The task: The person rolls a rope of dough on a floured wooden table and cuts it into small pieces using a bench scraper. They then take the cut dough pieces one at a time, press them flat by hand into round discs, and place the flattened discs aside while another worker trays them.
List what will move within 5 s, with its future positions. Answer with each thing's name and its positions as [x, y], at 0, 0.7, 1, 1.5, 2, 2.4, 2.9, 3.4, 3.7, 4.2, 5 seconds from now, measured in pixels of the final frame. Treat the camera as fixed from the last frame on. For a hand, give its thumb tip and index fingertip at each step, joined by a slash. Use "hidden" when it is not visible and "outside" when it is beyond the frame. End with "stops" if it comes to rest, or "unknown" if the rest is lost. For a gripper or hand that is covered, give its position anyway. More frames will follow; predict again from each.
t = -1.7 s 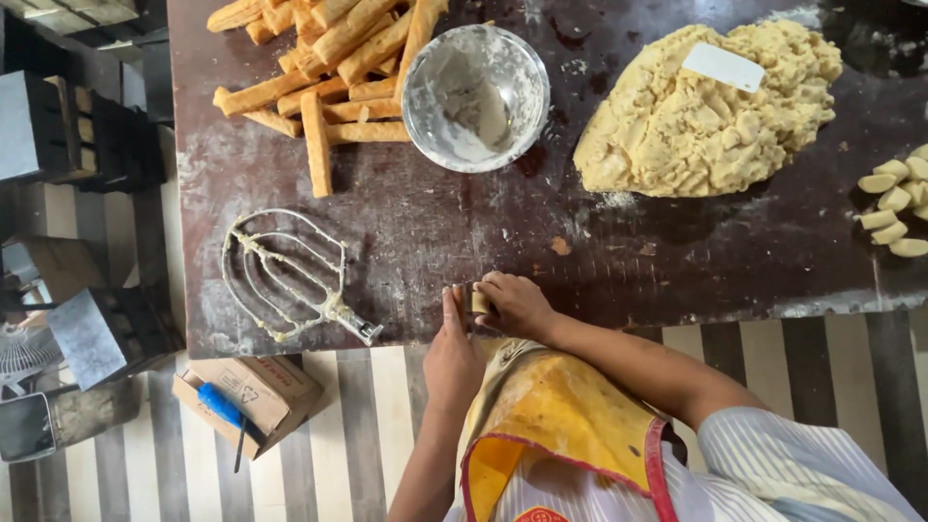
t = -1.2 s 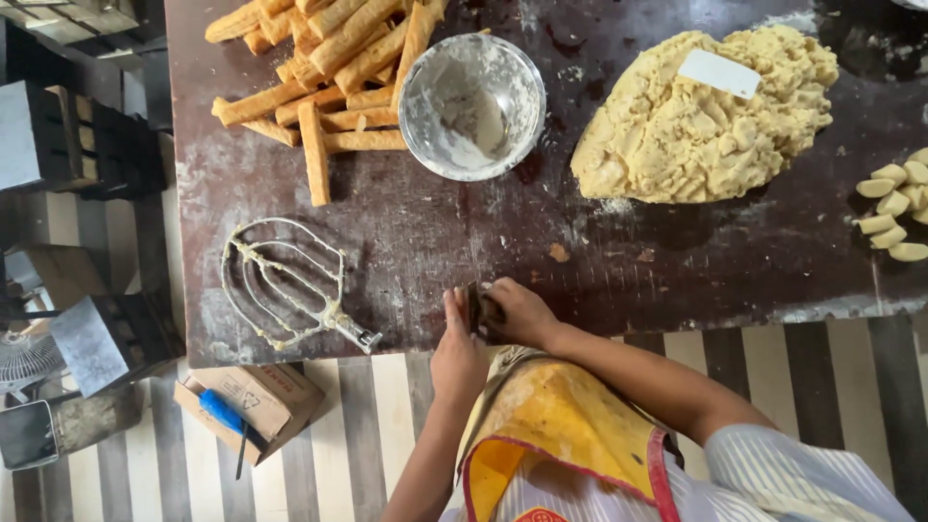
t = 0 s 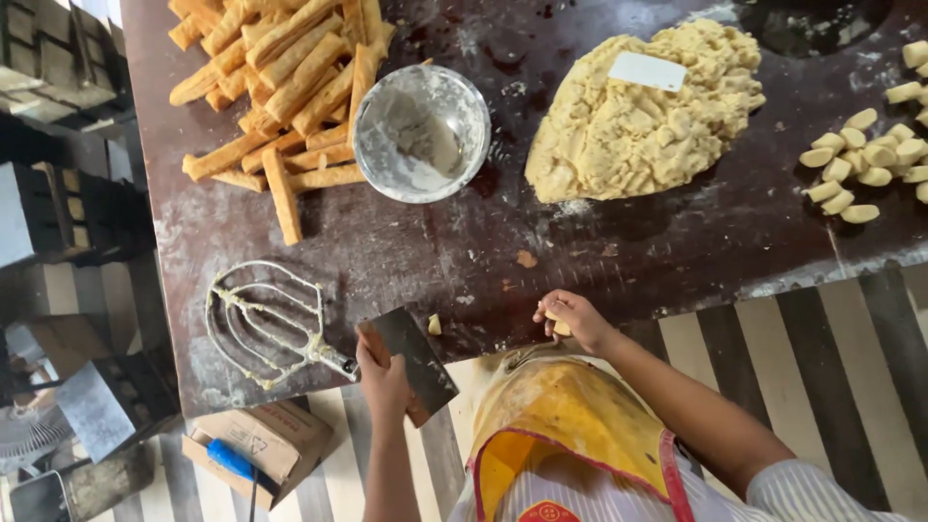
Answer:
bench scraper with wooden handle: [409, 364] [554, 267] [609, 241] [670, 225] stops
small dough piece: [563, 328] [771, 318] [844, 318] [916, 286] outside outside outside outside outside outside outside
left hand: [399, 358]/[365, 332] [575, 258]/[543, 238] [645, 226]/[619, 206] [826, 168]/[822, 144] [808, 97]/[788, 91] outside outside outside outside outside outside
right hand: [549, 302]/[540, 308] [780, 294]/[760, 292] [859, 293]/[839, 291] outside/[910, 254] outside outside outside outside outside outside outside

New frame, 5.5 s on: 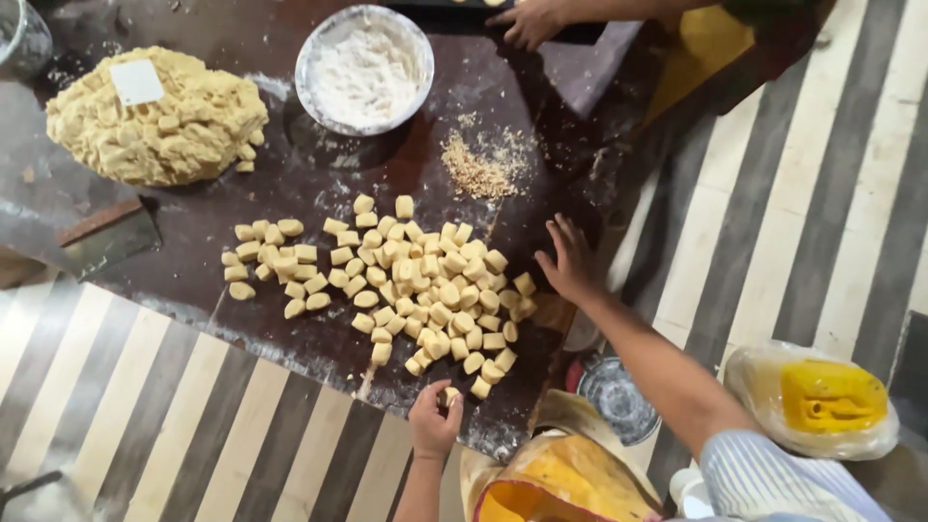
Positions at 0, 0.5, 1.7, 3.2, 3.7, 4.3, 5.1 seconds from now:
small dough piece: [450, 394] [457, 403] [437, 380] [591, 100] [597, 98] [605, 96] [605, 96]
left hand: [458, 395]/[448, 382] [450, 407]/[440, 394] [432, 405]/[422, 399] [555, 220]/[532, 215] [517, 208]/[481, 204] [506, 218]/[470, 230] [532, 309]/[518, 301]
right hand: [538, 253]/[550, 221] [599, 305]/[599, 285] [494, 237]/[491, 190] [544, 108]/[542, 100] [546, 108]/[543, 98] [552, 114]/[549, 96] [552, 292]/[547, 281]

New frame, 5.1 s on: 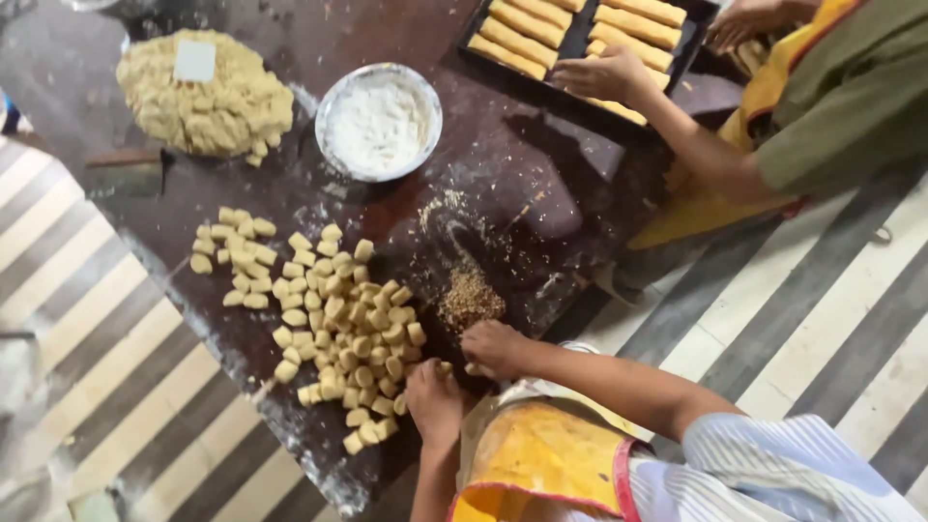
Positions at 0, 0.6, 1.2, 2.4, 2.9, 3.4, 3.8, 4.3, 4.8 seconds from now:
small dough piece: hidden [438, 379] [468, 347] [499, 376] [500, 370] [603, 311] [618, 157] stops
small dough piece: hidden hidden hidden hidden hidden hidden [452, 396] [421, 436] [465, 374]
left hand: [446, 375]/[436, 362] [458, 378]/[448, 360] [476, 345]/[464, 330] [467, 335]/[428, 325] [492, 365]/[471, 361] [553, 338]/[538, 328] [467, 391]/[445, 384] [431, 436]/[407, 428] [480, 380]/[456, 364]
right hand: [472, 368]/[473, 356] [552, 236]/[555, 224] [616, 327]/[612, 322] [638, 333]/[631, 330] [616, 322]/[606, 317] [585, 293]/[574, 303] [619, 209]/[617, 205] [497, 376]/[469, 370] [492, 360]/[482, 350]

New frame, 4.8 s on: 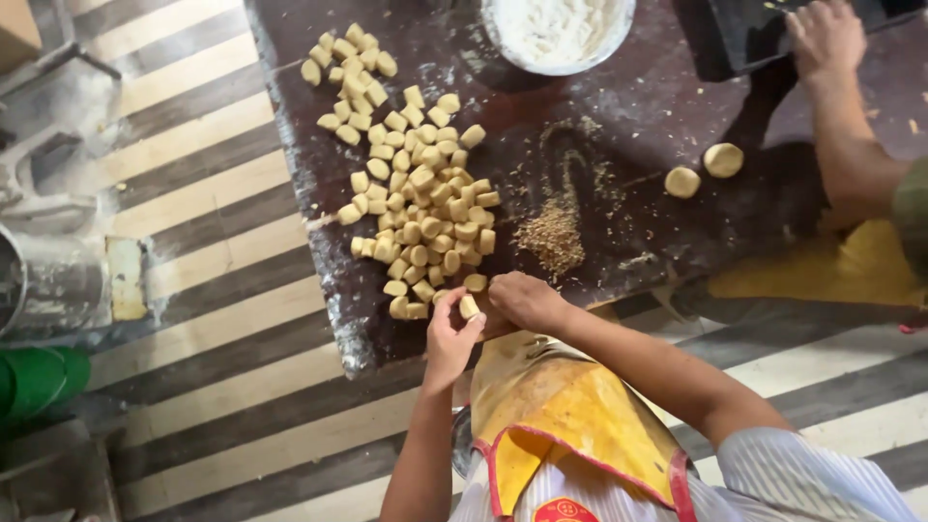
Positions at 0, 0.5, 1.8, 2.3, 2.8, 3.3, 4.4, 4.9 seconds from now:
small dough piece: [468, 306] [456, 303] hidden hidden [517, 277] [646, 259] [725, 170] [725, 170]
small dough piece: [476, 283] [458, 272] [615, 312] [620, 309] [613, 319] [622, 334] [593, 321] [591, 330]
left hand: [480, 318]/[464, 293] [467, 318]/[449, 290] [515, 262]/[496, 238] [517, 253]/[503, 219] [495, 282]/[485, 271] [601, 269]/[605, 248] [504, 297]/[491, 276] [508, 251]/[490, 220]
right hand: [500, 305]/[494, 292] [469, 287]/[472, 279] [612, 314]/[599, 308] [614, 309]/[601, 303] [609, 318]/[595, 312] [606, 329]/[594, 325] [582, 316]/[576, 311] [580, 321]/[574, 317]

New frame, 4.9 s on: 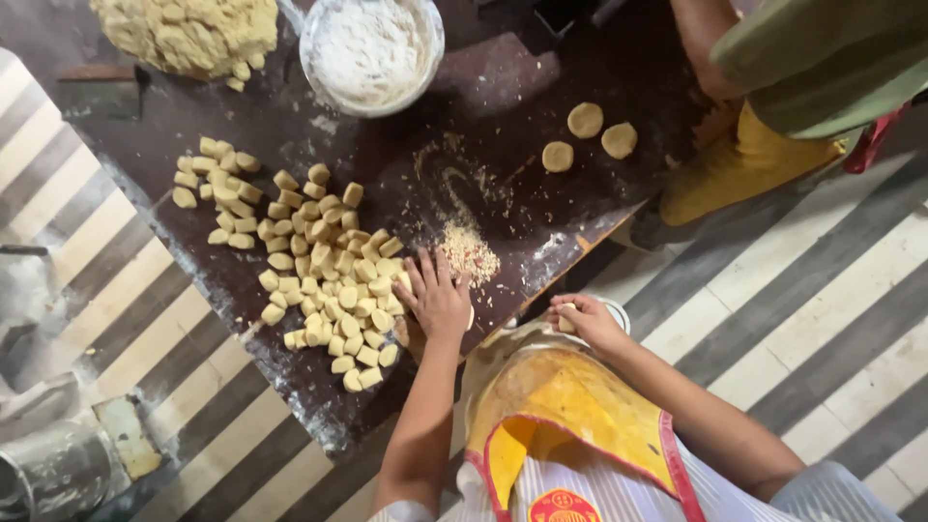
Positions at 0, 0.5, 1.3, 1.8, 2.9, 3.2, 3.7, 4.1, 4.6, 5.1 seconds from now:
small dough piece: [566, 319] [572, 311] [575, 292] [461, 311] [445, 323] [445, 322] [452, 312] [472, 286] [472, 302] [473, 317]
small dough piece: [468, 316] [457, 319] [559, 147] stops
left hand: [462, 272]/[433, 249] [443, 305]/[430, 293] [548, 299]/[543, 261] [477, 318]/[456, 294] [458, 331]/[436, 305] [457, 331]/[438, 307] [461, 317]/[447, 298] [479, 290]/[467, 274] [468, 273]/[438, 249] [458, 270]/[422, 246]
right hand: [558, 306]/[552, 303] [564, 309]/[558, 303] [564, 292]/[553, 282] [538, 282]/[539, 254] [557, 282]/[557, 243] [555, 283]/[556, 243] [557, 285]/[557, 244] [558, 288]/[558, 246] stops

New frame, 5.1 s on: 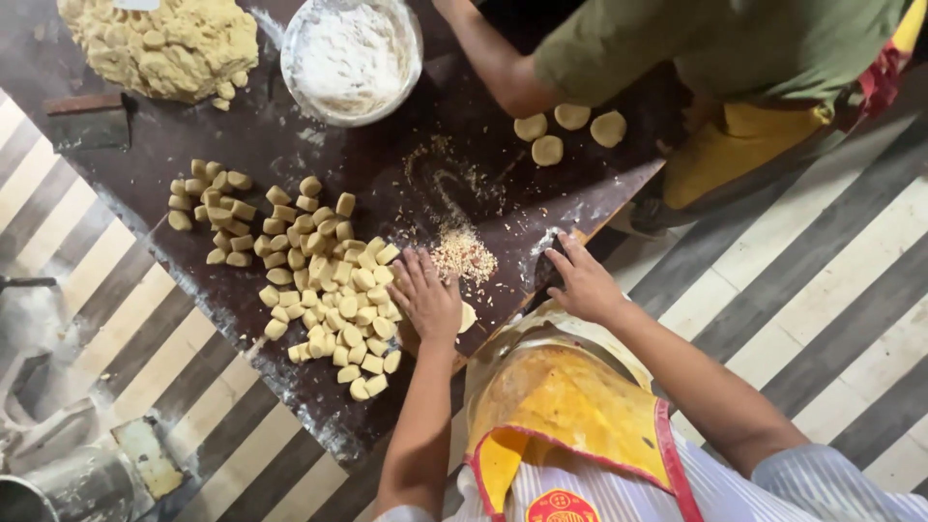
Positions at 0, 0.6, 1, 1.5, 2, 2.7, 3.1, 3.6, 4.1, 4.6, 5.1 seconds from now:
small dough piece: [464, 316] [465, 311] [463, 306] [550, 273] [578, 112] stops
small dough piece: hidden hidden hidden hidden hidden [441, 339] [455, 307] [460, 301] [456, 309] [453, 317] [498, 302]
small dough piece: hidden hidden hidden hidden hidden hidden [519, 304] [576, 304] [562, 310] [553, 316] [561, 309]
left hand: [453, 271]/[417, 248] [449, 267]/[415, 246] [462, 306]/[443, 294] [519, 293]/[509, 278] [450, 301]/[421, 279] [434, 339]/[432, 327] [460, 310]/[443, 297] [465, 302]/[450, 288] [459, 273]/[424, 250] [438, 280]/[415, 263] [493, 297]/[485, 287]
right hand: [551, 295]/[550, 250] [550, 292]/[551, 247] [537, 290]/[536, 270] [547, 249]/[538, 257] [503, 248]/[496, 230] [450, 293]/[436, 268] [519, 295]/[504, 290] [580, 293]/[564, 286] [569, 307]/[558, 293] [558, 321]/[550, 301] [561, 305]/[558, 296]

